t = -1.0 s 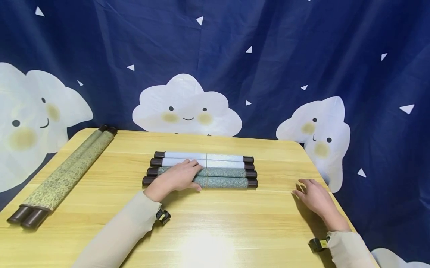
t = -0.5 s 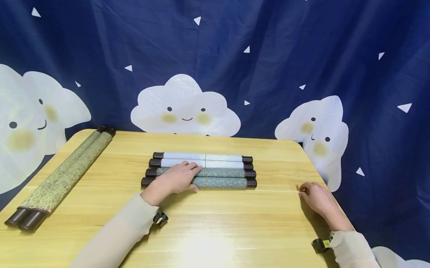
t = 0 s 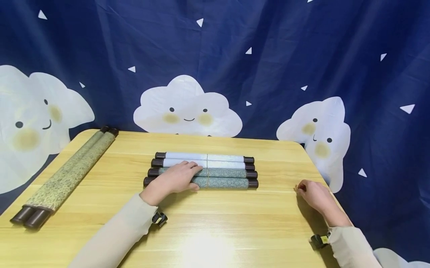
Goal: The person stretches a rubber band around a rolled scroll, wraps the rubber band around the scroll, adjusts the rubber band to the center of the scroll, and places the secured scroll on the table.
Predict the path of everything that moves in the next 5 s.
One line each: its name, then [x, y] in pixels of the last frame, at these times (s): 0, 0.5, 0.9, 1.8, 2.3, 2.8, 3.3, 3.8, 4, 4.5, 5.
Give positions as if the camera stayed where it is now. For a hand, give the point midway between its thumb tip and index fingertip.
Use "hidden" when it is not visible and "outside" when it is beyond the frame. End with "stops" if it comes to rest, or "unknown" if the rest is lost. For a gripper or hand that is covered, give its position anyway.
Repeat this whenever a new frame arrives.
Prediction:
thin tan rubber band: [296, 188] [276, 177] [257, 171] [229, 172] [221, 176] [220, 179] [219, 178] [222, 175] stops
left hand: [200, 178] [205, 172] [210, 170] [216, 171] [218, 176] [218, 179] [215, 183] [216, 179] [217, 176] stops
right hand: [298, 191] [278, 179] [257, 173] [229, 174] [222, 180] [218, 183] [219, 180] [226, 177] [223, 180] [219, 180] [228, 175]

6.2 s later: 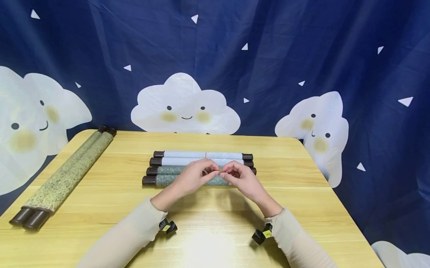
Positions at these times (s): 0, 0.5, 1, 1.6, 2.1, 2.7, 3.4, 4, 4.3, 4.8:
thin tan rubber band: [220, 171] [221, 171] [222, 170] [224, 168] [219, 169] [223, 172] [231, 164] [221, 173] [219, 170] [226, 163]
left hand: [218, 174] [214, 172] [216, 171] [215, 173] [217, 171] [215, 176] [213, 172] [217, 174] [212, 166] [210, 172]
right hand: [220, 175] [226, 171] [227, 170] [230, 166] [220, 174] [229, 167] [234, 163] [221, 177] [224, 178] [239, 162]

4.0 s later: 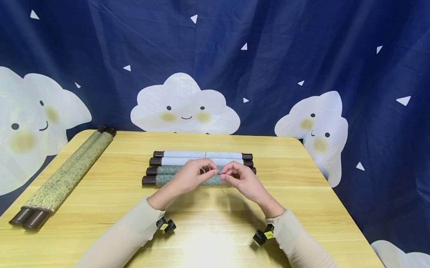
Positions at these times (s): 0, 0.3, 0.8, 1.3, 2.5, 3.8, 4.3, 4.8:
thin tan rubber band: [220, 173] [218, 169] [225, 162] [228, 161] [220, 164] [247, 174] stops
left hand: [217, 174] [211, 166] [210, 172] [211, 171] [201, 168] [122, 150] [100, 144] [90, 143]
right hand: [220, 176] [224, 177] [239, 161] [241, 158] [238, 164] [243, 168] stops

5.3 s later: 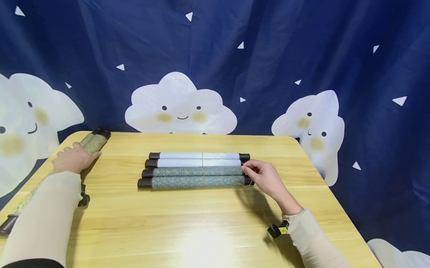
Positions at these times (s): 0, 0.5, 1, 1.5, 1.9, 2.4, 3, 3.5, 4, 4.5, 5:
yellow-green patterned scroll: [58, 175] [66, 172] [77, 170] [93, 170] [116, 174] [143, 182] [163, 190] [165, 194] [163, 189] [165, 183] [167, 196]
thin tan rubber band: [245, 174] [247, 174] [248, 175] [247, 173] [244, 169] [237, 162] [225, 156] [218, 161] [213, 161] [211, 164] [213, 171]
left hand: [84, 149] [85, 150] [97, 146] [122, 147] [144, 153] [173, 167] [197, 176] [201, 179] [197, 170] [195, 165] [201, 181]
right hand: [241, 169] [243, 168] [245, 167] [243, 165] [241, 162] [237, 155] [226, 150] [218, 157] [216, 166] [209, 181] [205, 160]

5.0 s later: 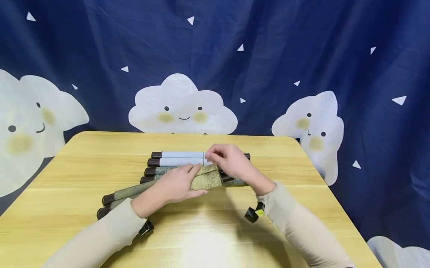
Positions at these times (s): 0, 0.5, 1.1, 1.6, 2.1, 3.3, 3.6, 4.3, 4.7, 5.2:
yellow-green patterned scroll: [169, 191] [171, 192] [171, 183] [174, 178] [168, 174] [168, 176] [169, 175] [175, 174] stops
thin tan rubber band: [214, 168] [216, 173] [211, 165] [217, 164] [212, 178] [210, 171] [207, 176] [228, 161] [230, 162] [225, 168]
left hand: [202, 178] [207, 186] [202, 169] [204, 164] [200, 158] [206, 160] [204, 154] [208, 156] [211, 166] [209, 173]
right hand: [205, 158] [206, 162] [205, 170] [212, 183] [207, 201] [197, 202] [203, 201] [231, 154] [226, 162] [220, 173]

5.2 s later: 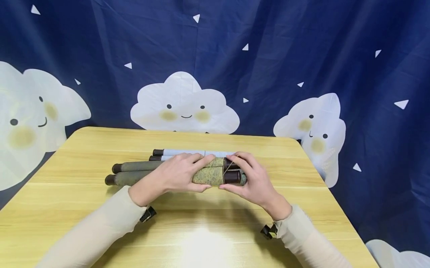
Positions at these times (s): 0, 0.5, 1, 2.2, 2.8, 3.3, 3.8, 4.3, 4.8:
yellow-green patterned scroll: [176, 173] [176, 175] [176, 177] [177, 183] [173, 185] [178, 184] stops
thin tan rubber band: [227, 167] [225, 175] [224, 173] [226, 177] [222, 180] [218, 176] stops
left hand: [211, 172] [211, 177] [212, 177] [218, 179] [219, 180] [215, 178] [218, 177] [213, 178] [220, 178]
right hand: [223, 173] [219, 178] [232, 162] [228, 166] [223, 169] [228, 166] stops

